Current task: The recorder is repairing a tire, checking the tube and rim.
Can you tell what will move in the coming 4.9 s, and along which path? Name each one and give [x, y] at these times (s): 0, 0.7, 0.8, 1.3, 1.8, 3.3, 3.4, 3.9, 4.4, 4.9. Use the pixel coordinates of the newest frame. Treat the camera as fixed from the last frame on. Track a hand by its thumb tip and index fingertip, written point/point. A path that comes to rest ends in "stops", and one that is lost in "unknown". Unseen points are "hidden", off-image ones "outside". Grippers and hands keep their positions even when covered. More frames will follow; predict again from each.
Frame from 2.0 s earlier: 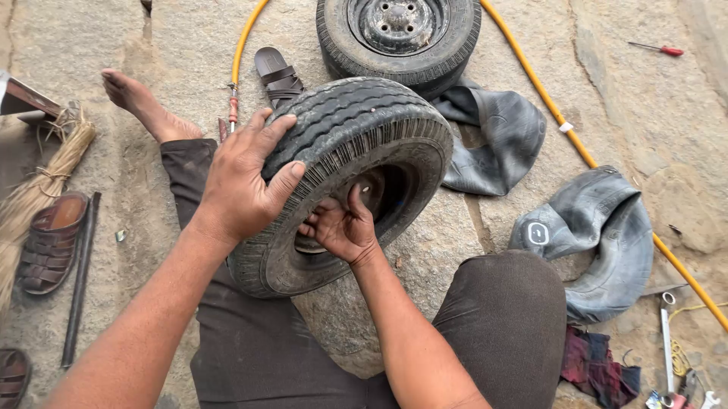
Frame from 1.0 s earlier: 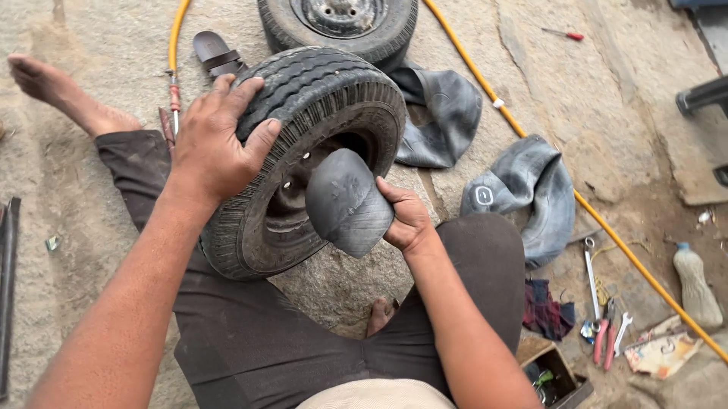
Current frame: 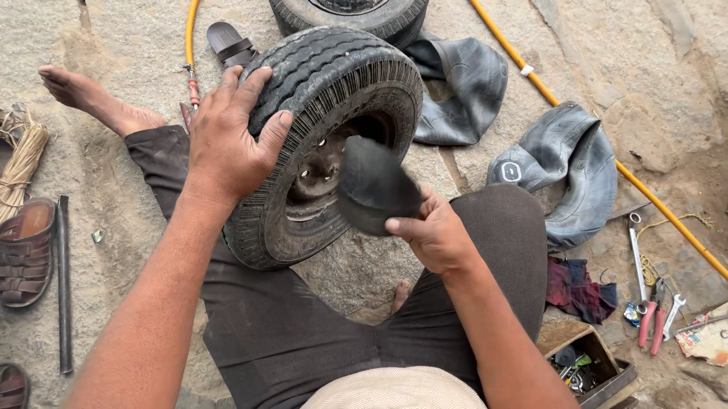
black tire with rusty steel rim: [323, 148] [321, 147] [320, 146] [322, 147] [325, 147] [330, 148] [330, 149] [338, 150] [338, 151] [341, 157]
curved grey rubber patch: [378, 187] [369, 190] [371, 189] [380, 200] [369, 218] [385, 179] [377, 178] [372, 178] [369, 179] [365, 217]
left hand: [289, 117]/[263, 68] [288, 118]/[261, 70] [288, 117]/[258, 70] [287, 118]/[261, 72] [294, 120]/[265, 74] [314, 144]/[271, 81] [314, 151]/[271, 82] [323, 171]/[291, 96] [323, 170]/[291, 97] [320, 159]/[286, 92]
right hand: [389, 225]/[383, 193] [404, 232]/[396, 230] [404, 231]/[399, 231] [392, 225]/[401, 216] [402, 224]/[393, 200] [405, 231]/[391, 227] [399, 230]/[385, 226] [392, 223]/[379, 224] [390, 227]/[377, 225] [382, 250]/[369, 246]

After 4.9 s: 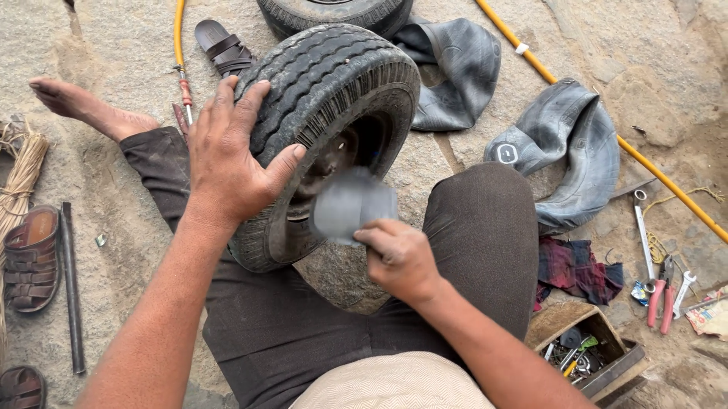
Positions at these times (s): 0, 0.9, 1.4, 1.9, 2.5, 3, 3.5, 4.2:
black tire with rusty steel rim: [323, 148] [301, 151] [293, 145] [286, 148] [300, 156] [297, 133] [330, 125] [334, 121]
curved grey rubber patch: [354, 207] [335, 245] stops
left hand: [301, 151]/[261, 85] [269, 156]/[204, 83] [273, 183]/[220, 120] [284, 188]/[234, 123] [320, 176]/[278, 108] [311, 152]/[275, 82] [316, 114]/[285, 52] [313, 108]/[284, 46]
right hand: [373, 239]/[359, 236] [323, 116]/[292, 107] [313, 125]/[281, 115] [318, 127]/[282, 121] [348, 125]/[312, 115] [357, 118]/[316, 100] [354, 93]/[327, 71] [344, 92]/[328, 75]

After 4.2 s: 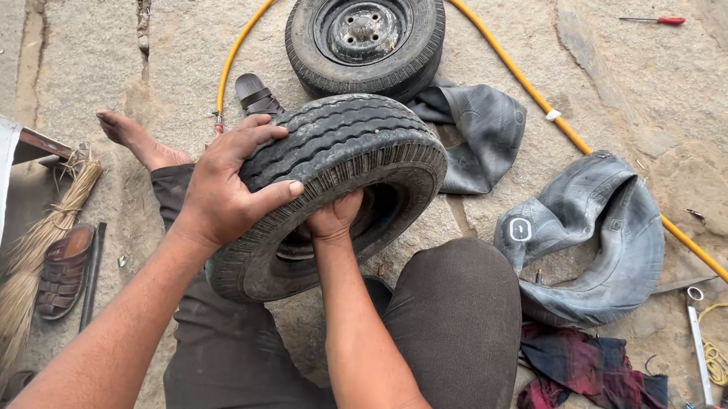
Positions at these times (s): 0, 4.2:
black tire with rusty steel rim: [330, 195] [355, 215]
left hand: [296, 191]/[279, 131] [342, 195]/[329, 116]
right hand: [353, 162]/[337, 148] outside

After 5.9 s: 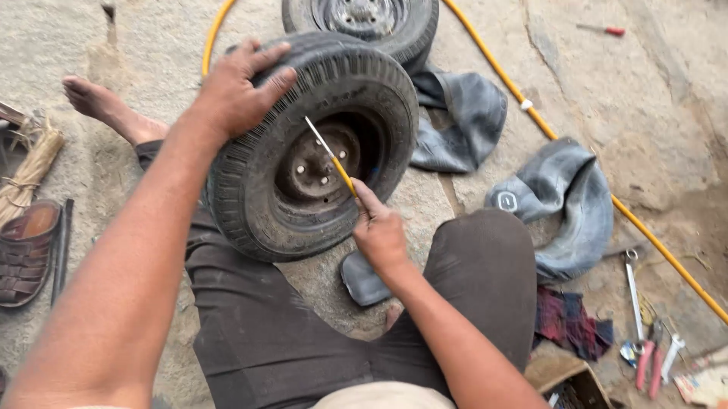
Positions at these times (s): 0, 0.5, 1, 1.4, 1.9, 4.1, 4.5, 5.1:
black tire with rusty steel rim: [313, 148] [309, 141] [308, 153] [305, 158] [302, 159] hidden [294, 132] [307, 135]
yellow-handled blade tool: [339, 168] [332, 215] [343, 149] [328, 152] [326, 223] hidden [314, 149] [313, 159]
right hand: [359, 217]/[350, 196] [349, 223]/[341, 203] [355, 199]/[354, 180] [345, 187]/[332, 190] [334, 243]/[327, 255] unknown

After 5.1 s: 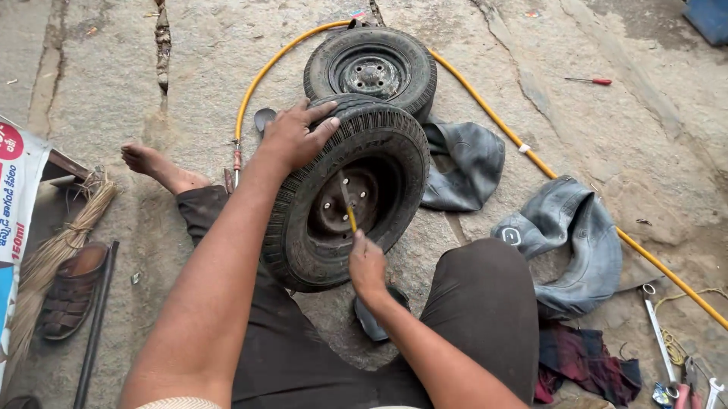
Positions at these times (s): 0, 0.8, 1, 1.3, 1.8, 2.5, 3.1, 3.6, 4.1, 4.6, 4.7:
black tire with rusty steel rim: [345, 195] [334, 194] [334, 201] [332, 191] [341, 198] [350, 203] [346, 210] [338, 211] [342, 216] [367, 216] [368, 220]
yellow-handled blade tool: [350, 216] [353, 206] [363, 245] [558, 214] [561, 261] [567, 332] stops
left hand: [337, 124]/[333, 106] [346, 124]/[349, 111] [341, 130]/[345, 116] [335, 130]/[339, 115] [356, 140]/[344, 114] [333, 187]/[314, 146] [350, 225]/[319, 165] [334, 219]/[298, 160] [334, 187]/[308, 138] [328, 218]/[323, 190] [335, 208]/[330, 181]
right hand: [359, 238]/[351, 258] [362, 229]/[350, 250] [370, 261]/[361, 270] [541, 244]/[537, 250] [476, 205]/[472, 207] [365, 180]/[348, 168] [358, 197]/[329, 188] [328, 246]/[314, 234] [340, 248]/[323, 252] [404, 175]/[376, 166] [400, 173]/[368, 165]

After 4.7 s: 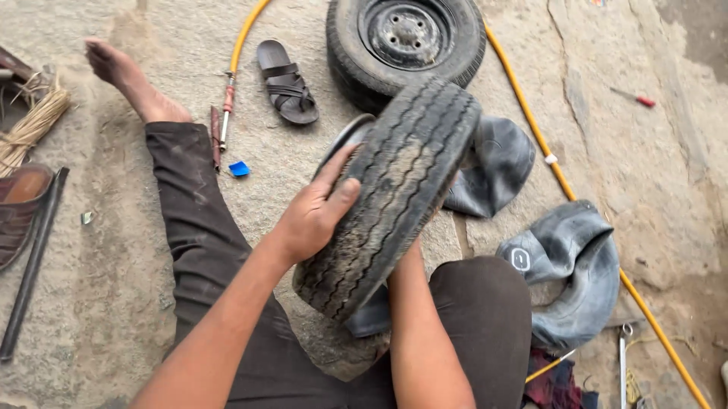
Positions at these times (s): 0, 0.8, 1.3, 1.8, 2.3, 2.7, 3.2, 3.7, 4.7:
black tire with rusty steel rim: [384, 202] [352, 202] [353, 173] [355, 182] [341, 180] [353, 179] [407, 175] [364, 176] [356, 190]
left hand: [354, 181]/[353, 143] [297, 138]/[325, 119] [315, 98]/[327, 113] [299, 110]/[307, 117] [301, 92]/[313, 109] [305, 96]/[333, 106] [309, 150]/[322, 160] [255, 167]/[275, 171] [251, 200]/[241, 187]
right hand: [434, 157]/[401, 137] [426, 163]/[408, 144] [370, 187]/[325, 175] [425, 157]/[401, 144] [348, 189]/[307, 185] [368, 182]/[329, 174] [443, 186]/[418, 173] [365, 187]/[332, 186] [396, 148]/[360, 143]

